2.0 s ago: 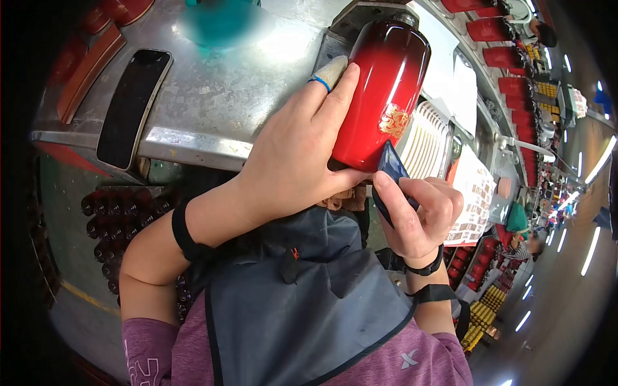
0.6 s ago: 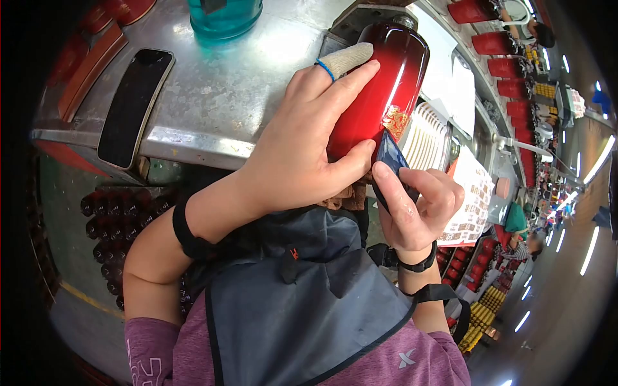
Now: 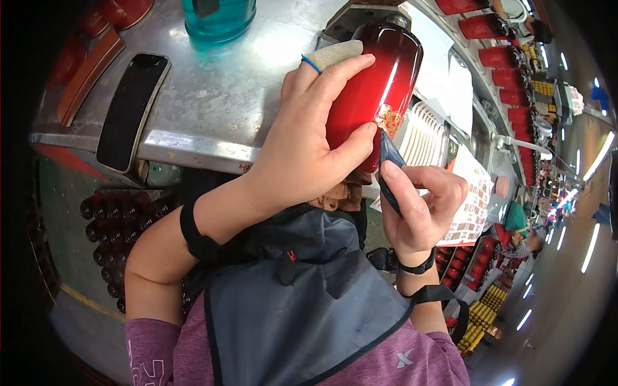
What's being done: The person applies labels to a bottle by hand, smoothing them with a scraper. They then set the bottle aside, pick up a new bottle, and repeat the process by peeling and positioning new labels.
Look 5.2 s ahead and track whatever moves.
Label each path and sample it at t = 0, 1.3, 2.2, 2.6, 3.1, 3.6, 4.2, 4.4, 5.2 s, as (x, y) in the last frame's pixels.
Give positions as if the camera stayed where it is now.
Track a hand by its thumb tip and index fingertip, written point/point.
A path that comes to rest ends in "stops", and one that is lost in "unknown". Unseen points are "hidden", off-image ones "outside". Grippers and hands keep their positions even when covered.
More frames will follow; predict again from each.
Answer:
red glossy liquor bottle: (376, 94) (373, 93) (374, 91) stops
blue plastic scraper: (390, 164) (415, 150) (418, 185) (379, 179) (380, 179) (385, 186) (388, 189) (385, 191) (398, 178)
left hand: (357, 128)/(367, 63) (352, 134)/(370, 65) (348, 155)/(363, 60) (351, 165)/(364, 71) (348, 161)/(362, 73) (352, 161)/(365, 76) stops
right hand: (382, 189)/(377, 166) (411, 143)/(424, 116) (418, 178)/(432, 164) (354, 191)/(383, 170) (352, 190)/(385, 167) (358, 199)/(390, 176) (368, 199)/(398, 177) (364, 204)/(393, 180) (375, 194)/(401, 170)

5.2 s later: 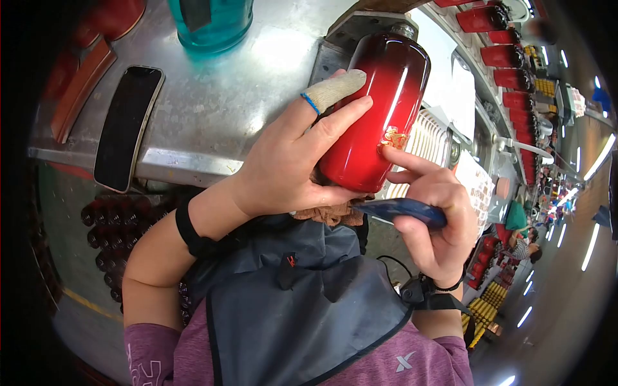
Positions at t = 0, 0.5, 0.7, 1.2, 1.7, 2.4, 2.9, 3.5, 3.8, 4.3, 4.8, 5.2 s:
red glossy liquor bottle: (377, 110) (379, 112) (378, 112) (380, 111) (383, 110) (383, 109) (380, 108) (381, 106) (383, 109) (411, 113) stops
blue plastic scraper: (403, 210) (395, 212) (390, 219) (396, 215) (418, 213) (418, 182) (422, 173) (433, 97) (429, 101) (435, 52) (420, 31) (411, 31)
left hand: (355, 188)/(374, 101) (356, 187)/(376, 102) (355, 188)/(375, 102) (358, 188)/(375, 99) (388, 179)/(342, 69) (379, 142)/(346, 64) (384, 143)/(343, 61) (367, 163)/(380, 89) (365, 150)/(377, 114) (392, 138)/(386, 131) (399, 159)/(384, 143) (401, 163)/(390, 152)
right hand: (380, 227)/(406, 202) (372, 226)/(397, 204) (368, 232)/(394, 212) (372, 230)/(396, 209) (419, 213)/(427, 204) (419, 186)/(426, 165) (421, 178)/(428, 160) (440, 94)/(426, 63) (435, 95)/(418, 65) (443, 45)/(446, 15) (441, 26)/(437, 7) (432, 22)/(425, 2)

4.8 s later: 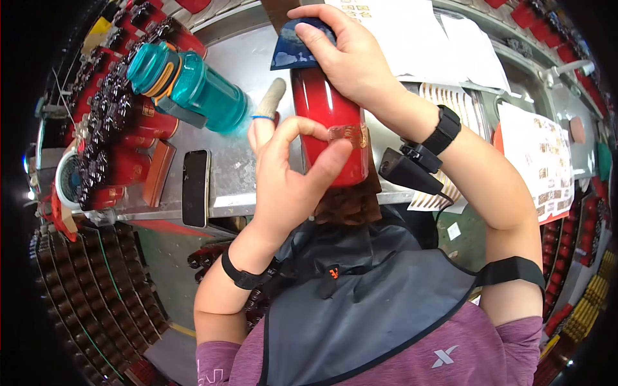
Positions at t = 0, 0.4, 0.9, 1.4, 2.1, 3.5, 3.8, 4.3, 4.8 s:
blue plastic scraper: (297, 45) (293, 51) (293, 52) (292, 52) (288, 53) (293, 48) (366, 54) (347, 126) (371, 136)
left hand: (342, 148)/(323, 142) (351, 150)/(336, 146) (325, 148)/(318, 149) (337, 139)/(292, 100) (318, 134)/(290, 99) (326, 146)/(289, 100) (332, 150)/(290, 101) (336, 157)/(286, 100) (345, 184)/(284, 101)
right hand: (300, 31)/(297, 16) (292, 36)/(287, 22) (290, 38)/(286, 25) (291, 37)/(286, 23) (290, 38)/(286, 23) (296, 33)/(288, 23) (367, 48)/(369, 21) (349, 135)/(350, 113) (375, 143)/(371, 124)

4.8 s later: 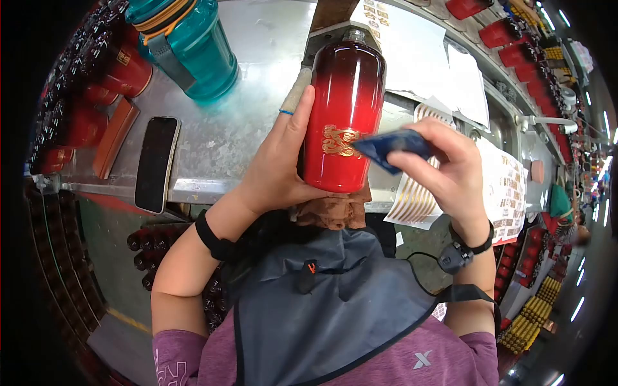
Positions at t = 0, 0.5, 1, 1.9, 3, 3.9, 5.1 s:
red glossy liquor bottle: (345, 114) (340, 115) (336, 115) (332, 116) (342, 113) stops
blue plastic scraper: (394, 149) (380, 176) (356, 198) (368, 170) (392, 158) (390, 169) (381, 165)
left hand: (340, 189)/(309, 85) (340, 187)/(312, 87) (338, 185)/(316, 95) (341, 185)/(313, 93) (334, 189)/(310, 93) (329, 191)/(312, 92) (333, 188)/(308, 85)
right hand: (396, 157)/(396, 138) (398, 194)/(383, 168) (385, 207)/(357, 178) (386, 185)/(360, 159) (385, 167)/(375, 140) (408, 182)/(389, 154) (402, 179)/(389, 149)

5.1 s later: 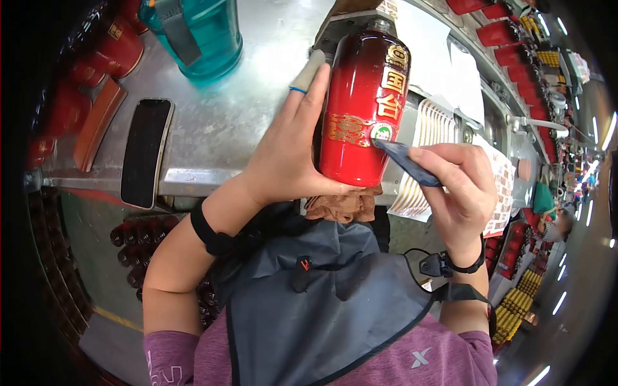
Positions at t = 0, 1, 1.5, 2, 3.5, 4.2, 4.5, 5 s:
red glossy liquor bottle: (365, 106) (366, 106) (363, 105) (347, 100) (373, 110) (363, 107) stops
blue plastic scraper: (407, 161) (433, 134) (414, 139) (411, 145) (470, 122) (503, 208) (494, 234) (495, 187)
small clear label with gold text: hidden hidden hidden hidden (485, 183) (485, 183) (485, 183) (486, 169)
left hand: (346, 181)/(331, 71) (349, 180)/(332, 70) (338, 174)/(363, 97) (324, 175)/(350, 121) (350, 165)/(357, 90) (360, 172)/(329, 84) unknown
right hand: (423, 176)/(421, 147) (427, 134)/(429, 127) (418, 137)/(417, 123) (418, 152)/(417, 137) (465, 133)/(473, 116) (500, 183)/(496, 187) (486, 215)/(484, 211) (483, 173)/(488, 157)

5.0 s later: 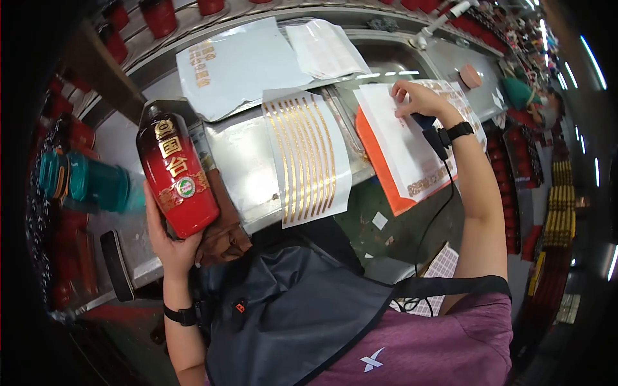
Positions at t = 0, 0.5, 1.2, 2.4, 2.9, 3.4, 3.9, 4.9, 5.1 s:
blue plastic scraper: (423, 120) (407, 84) (194, 273) (241, 240) (239, 237) (239, 235) (242, 234) (248, 232) (247, 232)
small clear label with gold text: (401, 109) (343, 137) (164, 248) (197, 210) stops
left hand: (201, 219)/(147, 182) (206, 221)/(148, 179) (210, 255)/(145, 185) (187, 216)/(154, 177) (182, 211)/(154, 176) (182, 212)/(155, 176) (176, 211)/(156, 177) stops
right hand: (398, 115)/(394, 96) (383, 68)/(385, 68) (161, 243)/(164, 238) (198, 211)/(203, 173) (199, 210)/(202, 174) (199, 207)/(203, 173) (202, 204)/(203, 174) stops

